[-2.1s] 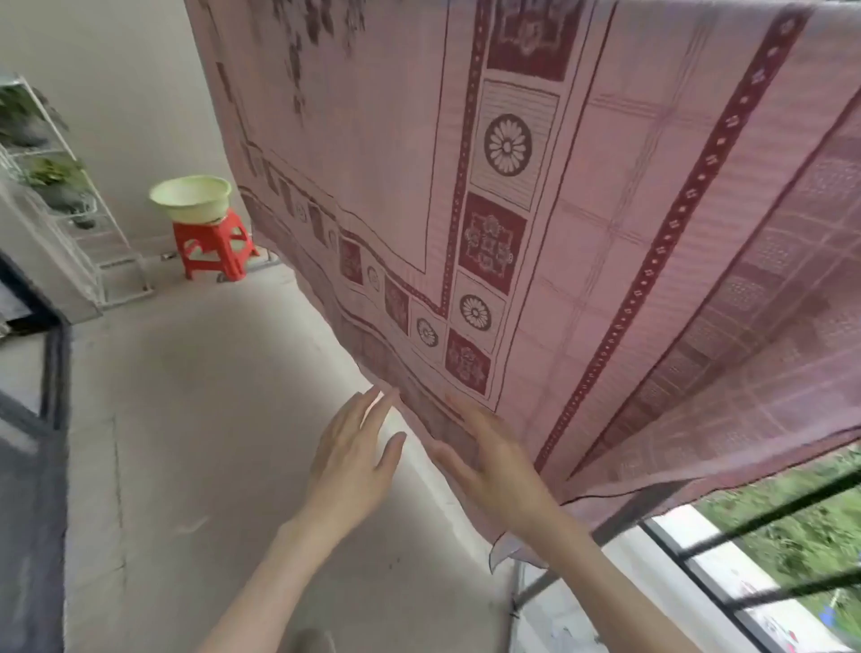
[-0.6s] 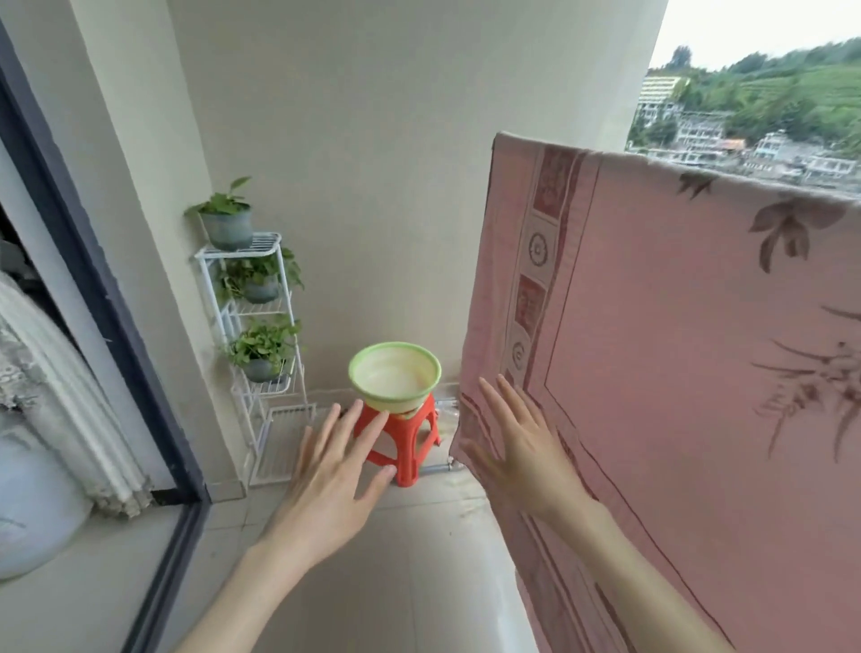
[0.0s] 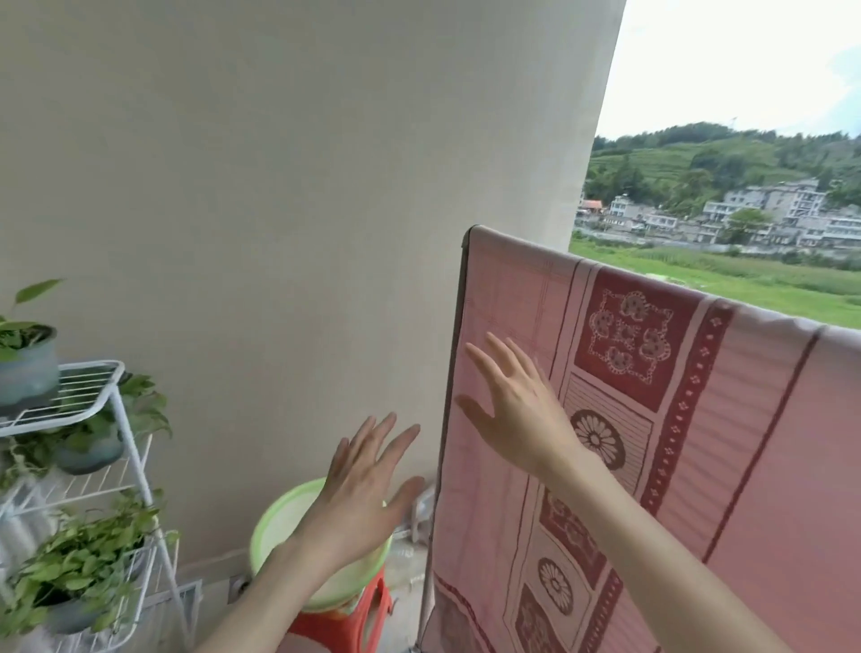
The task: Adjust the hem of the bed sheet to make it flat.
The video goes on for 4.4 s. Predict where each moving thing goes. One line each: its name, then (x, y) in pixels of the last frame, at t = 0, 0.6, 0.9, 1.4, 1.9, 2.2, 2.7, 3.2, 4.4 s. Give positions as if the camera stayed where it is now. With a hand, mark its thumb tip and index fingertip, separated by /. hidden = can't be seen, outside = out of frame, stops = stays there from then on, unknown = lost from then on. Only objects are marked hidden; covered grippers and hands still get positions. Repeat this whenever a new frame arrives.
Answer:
pink patterned bed sheet: (646, 451) (517, 335) (519, 330) (484, 314) (512, 380) (544, 406) (521, 559) (492, 603) (514, 578)
left hand: (426, 478)/(416, 414) (447, 244)/(453, 228) (495, 227)/(501, 232) (456, 229)/(465, 227) (463, 337)/(473, 332) (444, 425)/(450, 419) (435, 572)/(431, 581) (428, 605)/(427, 610) (448, 588)/(455, 579)
right hand: (456, 390)/(466, 334) (484, 232)/(488, 243) (492, 229)/(495, 252) (458, 238)/(470, 240) (449, 376)/(465, 354) (444, 483)/(463, 471) (445, 627)/(454, 635) (452, 622)/(454, 619) (462, 610)/(460, 603)

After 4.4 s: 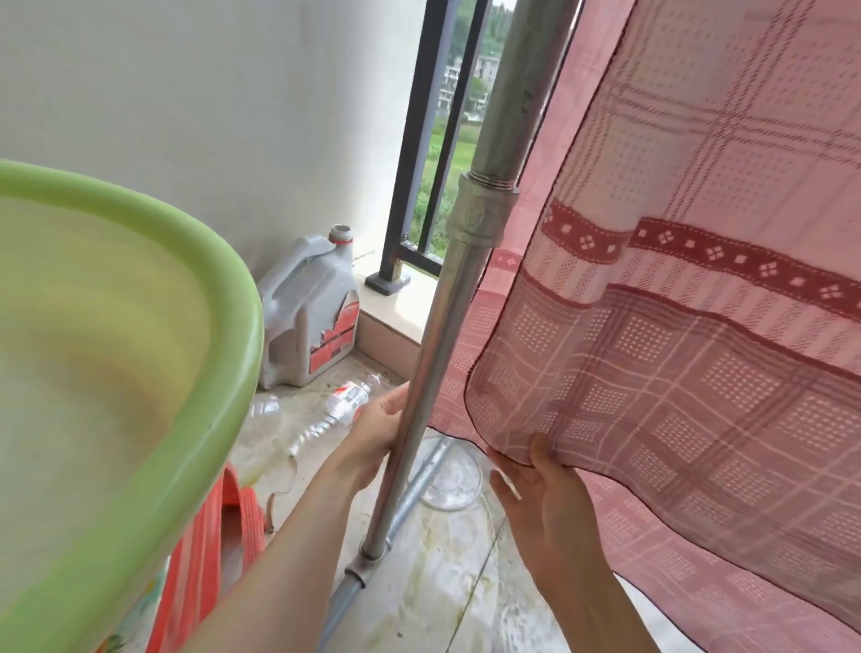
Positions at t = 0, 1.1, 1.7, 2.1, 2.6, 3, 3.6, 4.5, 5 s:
pink patterned bed sheet: (673, 283) (666, 288) (617, 334) (634, 353) (616, 343) (657, 342) (618, 334) (649, 346) (642, 346)
left hand: (428, 414)/(438, 388) (446, 409)/(446, 407) (361, 446)/(352, 445) (382, 437)/(392, 437) (334, 417)/(332, 412) (348, 404)/(348, 402) (331, 380)/(327, 382) (382, 437)/(384, 439) (352, 413)/(356, 411)
right hand: (525, 432)/(509, 421) (548, 443)/(536, 434) (463, 474)/(446, 483) (436, 492)/(416, 509) (385, 484)/(364, 492) (538, 536)/(518, 517) (526, 512)/(519, 503) (586, 523)/(585, 511) (539, 531)/(534, 513)

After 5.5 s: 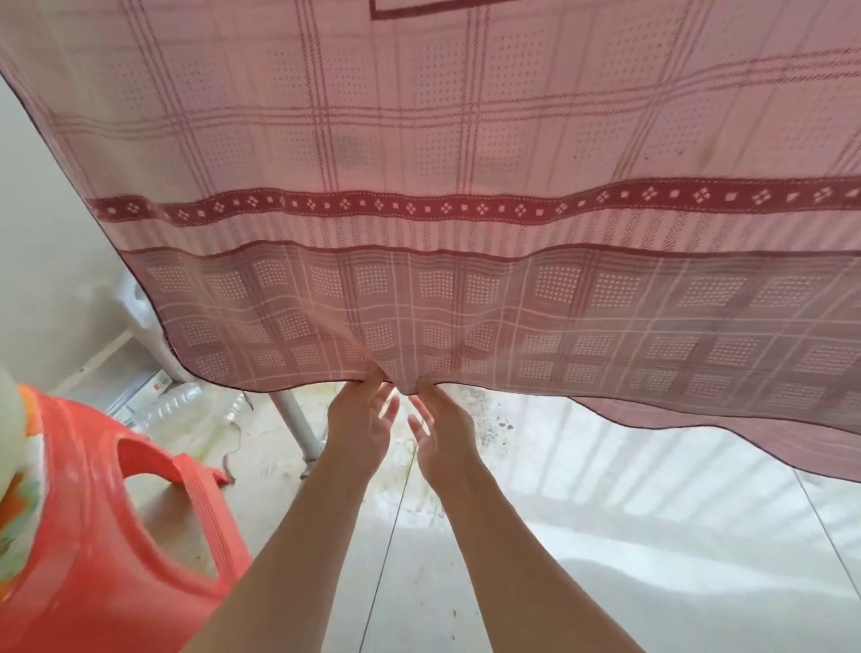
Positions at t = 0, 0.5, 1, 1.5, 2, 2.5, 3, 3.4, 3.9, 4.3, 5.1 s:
pink patterned bed sheet: (471, 202) (513, 227) (547, 229) (568, 221) (591, 205) (614, 203) (683, 190) outside outside outside outside
left hand: (385, 371)/(385, 360) (378, 372)/(376, 366) (380, 373)/(376, 369) (386, 368)/(389, 359) (476, 383)/(480, 379) (447, 375)/(451, 367) (485, 361)/(488, 347) (802, 412)/(776, 396) (748, 419)/(778, 420) (762, 419)/(774, 407) (735, 415)/(752, 413)
right hand: (411, 384)/(409, 379) (635, 377)/(586, 362) (708, 389)/(702, 381) (699, 403)/(698, 390) (704, 426)/(700, 409) (860, 372)/(811, 356) (844, 416)/(830, 408) outside outside outside outside

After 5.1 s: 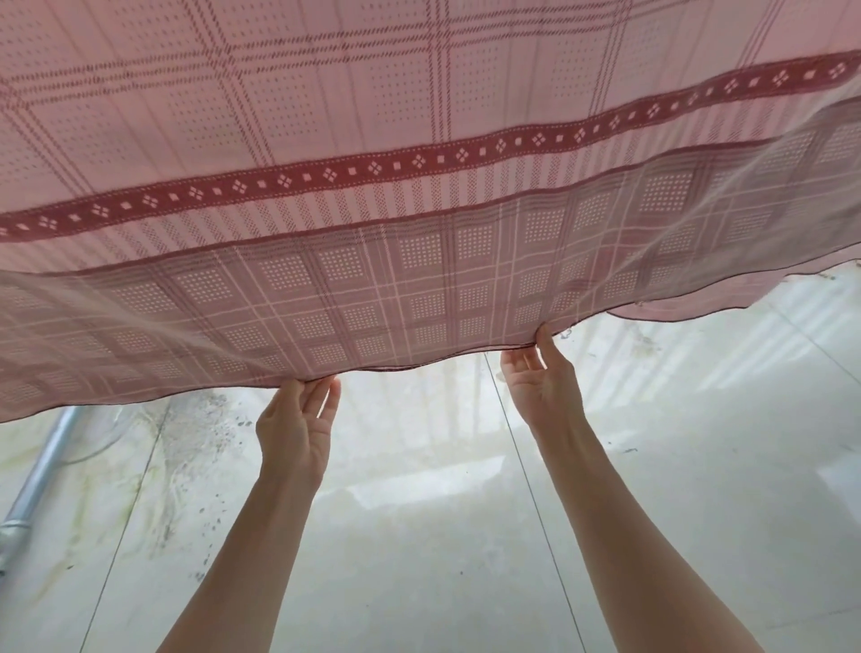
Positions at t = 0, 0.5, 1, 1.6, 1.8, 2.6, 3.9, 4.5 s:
pink patterned bed sheet: (430, 182) (475, 168) (501, 175) (528, 178) (527, 174) (513, 151) outside (806, 79)
left hand: (310, 373)/(313, 368) (416, 360)/(415, 348) (411, 357)/(417, 357) (426, 353)/(428, 351) (436, 355)/(435, 350) (435, 331)/(431, 322) (755, 264)/(763, 262) (698, 256)/(702, 254)
right hand: (531, 325)/(523, 318) (537, 349)/(529, 336) (640, 299)/(611, 287) (638, 309)/(632, 299) (640, 302)/(629, 290) (642, 285)/(630, 284) outside outside

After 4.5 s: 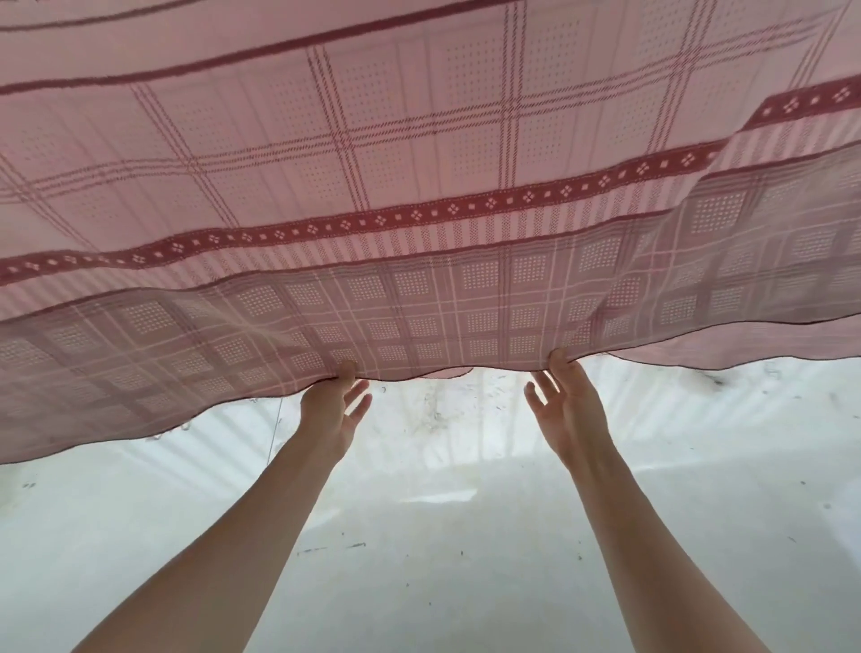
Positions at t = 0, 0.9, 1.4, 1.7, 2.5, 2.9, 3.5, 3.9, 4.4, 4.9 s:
pink patterned bed sheet: (430, 195) (399, 210) (370, 239) (373, 241) (490, 191) (640, 179) (701, 205) (683, 205) (712, 201) (700, 198)
left hand: (356, 364)/(358, 363) (342, 387)/(345, 373) (321, 386)/(333, 369) (316, 380)/(332, 359) (357, 343)/(370, 335) (566, 345)/(567, 337) (643, 369)/(618, 346) (599, 364)/(602, 352) (614, 356)/(620, 357) (614, 360)/(622, 357)
right hand: (550, 350)/(547, 348) (486, 339)/(460, 328) (482, 370)/(479, 366) (481, 369)/(476, 364) (569, 312)/(542, 309) (723, 312)/(706, 306) (774, 327)/(776, 325) (736, 338)/(712, 329) (825, 336)/(827, 329) (845, 329)/(850, 317)

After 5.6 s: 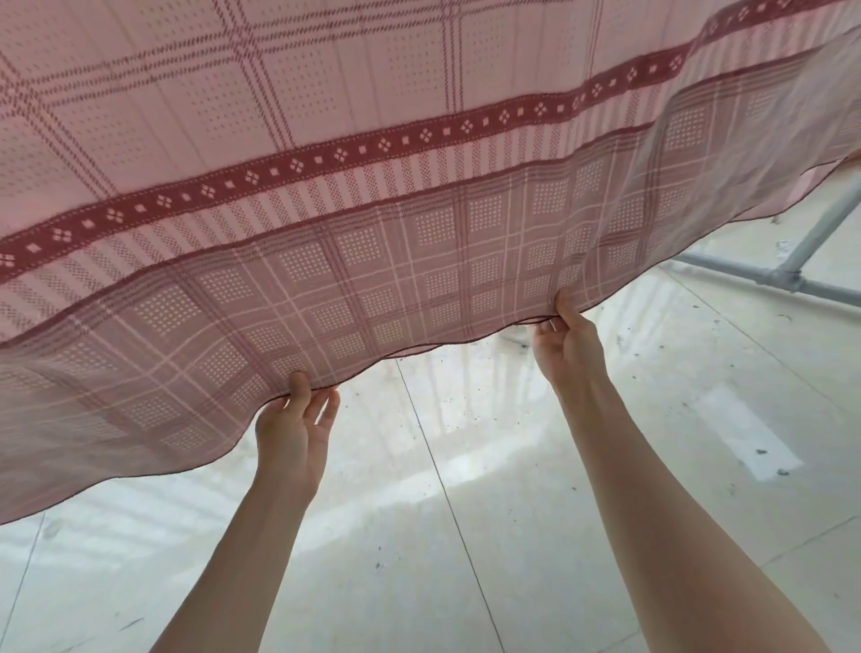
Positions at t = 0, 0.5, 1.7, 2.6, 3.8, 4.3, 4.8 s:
pink patterned bed sheet: (383, 182) (403, 168) (401, 152) (622, 92) (614, 104) (641, 102) outside
left hand: (303, 369)/(313, 370) (374, 341)/(379, 330) (401, 323)/(398, 316) (663, 256)/(667, 247) (625, 282)/(641, 275) (648, 271)/(665, 261) (797, 250)/(716, 238)
right hand: (552, 291)/(550, 281) (551, 297)/(544, 286) (581, 260)/(572, 253) (767, 220)/(758, 212) (808, 163)/(798, 151) (814, 180)/(809, 178) outside

